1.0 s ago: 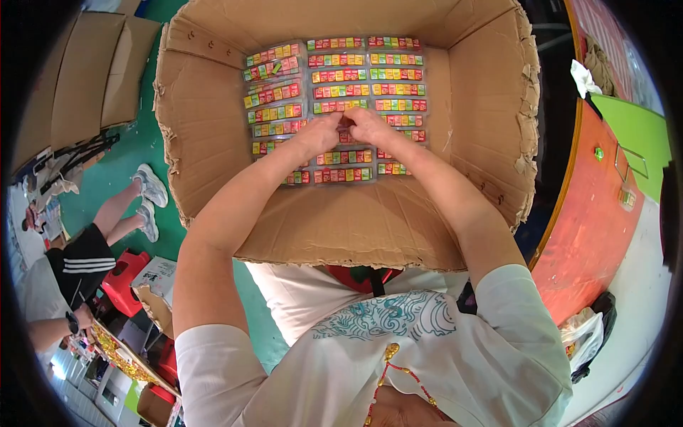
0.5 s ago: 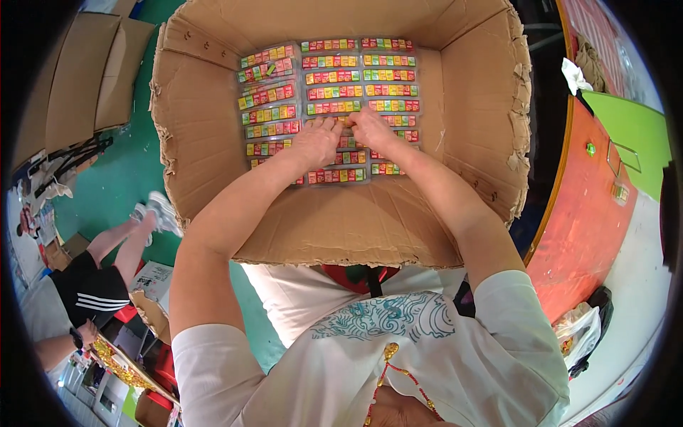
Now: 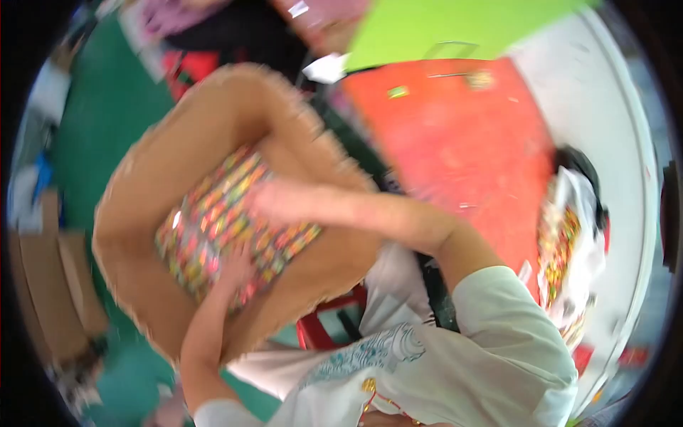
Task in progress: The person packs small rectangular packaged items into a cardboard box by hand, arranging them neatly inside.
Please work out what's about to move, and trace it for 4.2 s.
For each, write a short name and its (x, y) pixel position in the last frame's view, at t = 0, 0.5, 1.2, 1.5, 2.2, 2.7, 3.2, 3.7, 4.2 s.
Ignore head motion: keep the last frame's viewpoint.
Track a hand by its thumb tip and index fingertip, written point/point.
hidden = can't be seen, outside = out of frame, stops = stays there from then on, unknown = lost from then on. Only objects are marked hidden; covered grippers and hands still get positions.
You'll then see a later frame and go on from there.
clear plastic pack of colorful candies: (480, 79) (480, 79) (447, 121) (402, 171) (229, 217) (245, 223) (244, 232) stops
left hand: (253, 263)/(246, 238) (226, 228)/(218, 213) (375, 193)/(363, 170) (406, 183)/(384, 158) (224, 237)/(227, 217) (238, 240)/(235, 221) (234, 247)/(235, 229) (239, 247)/(233, 228) (250, 244)/(238, 223)
right hand: (265, 221)/(261, 214) (493, 75)/(504, 73) (450, 98)/(454, 89) (390, 124)/(397, 103) (240, 192)/(234, 191) (252, 211)/(249, 210) (253, 225)/(251, 219) (261, 225)/(255, 213) (255, 225)/(248, 214)

